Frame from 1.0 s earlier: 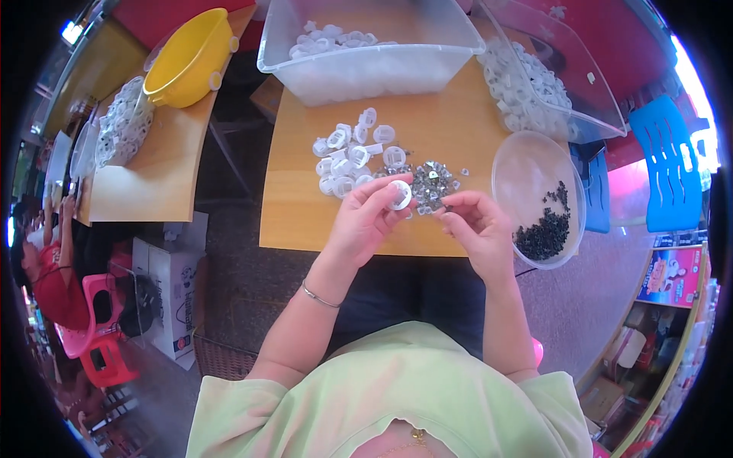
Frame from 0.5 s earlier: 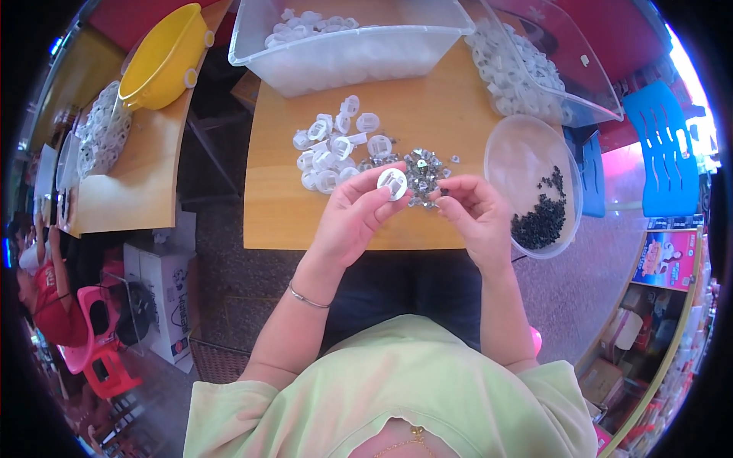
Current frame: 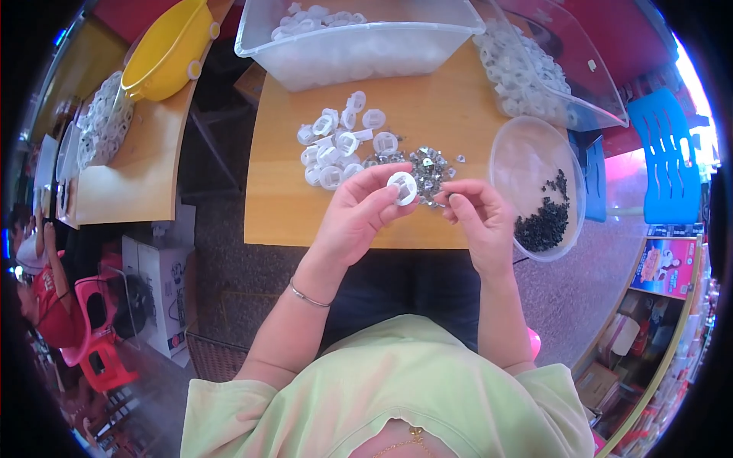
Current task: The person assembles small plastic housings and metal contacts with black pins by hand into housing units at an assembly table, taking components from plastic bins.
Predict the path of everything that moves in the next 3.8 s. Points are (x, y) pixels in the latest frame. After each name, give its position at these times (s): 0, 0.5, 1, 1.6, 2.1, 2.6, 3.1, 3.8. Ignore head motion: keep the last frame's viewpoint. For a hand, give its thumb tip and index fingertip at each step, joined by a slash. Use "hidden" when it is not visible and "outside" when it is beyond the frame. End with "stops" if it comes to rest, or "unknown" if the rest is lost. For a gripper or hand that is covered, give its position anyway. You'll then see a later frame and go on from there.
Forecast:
round white plastic housing: (401, 189) (409, 198) (414, 202) (427, 205) (423, 211) stops
small black pin: (450, 196) (451, 197) (434, 202) (433, 202) (430, 203) (428, 202) (426, 202) (422, 199)
left hand: (397, 185)/(411, 164) (404, 192)/(400, 184) (404, 191)/(404, 186) (409, 193)/(419, 186) (412, 201)/(421, 191) (411, 200)/(416, 193) (413, 203)/(417, 198) (407, 199)/(413, 193)
right hand: (457, 194)/(450, 183) (460, 193)/(458, 188) (439, 207)/(444, 196) (440, 205)/(445, 196) (435, 208)/(441, 198) (433, 205)/(441, 198) (433, 206)/(442, 200) (430, 202)/(436, 192)

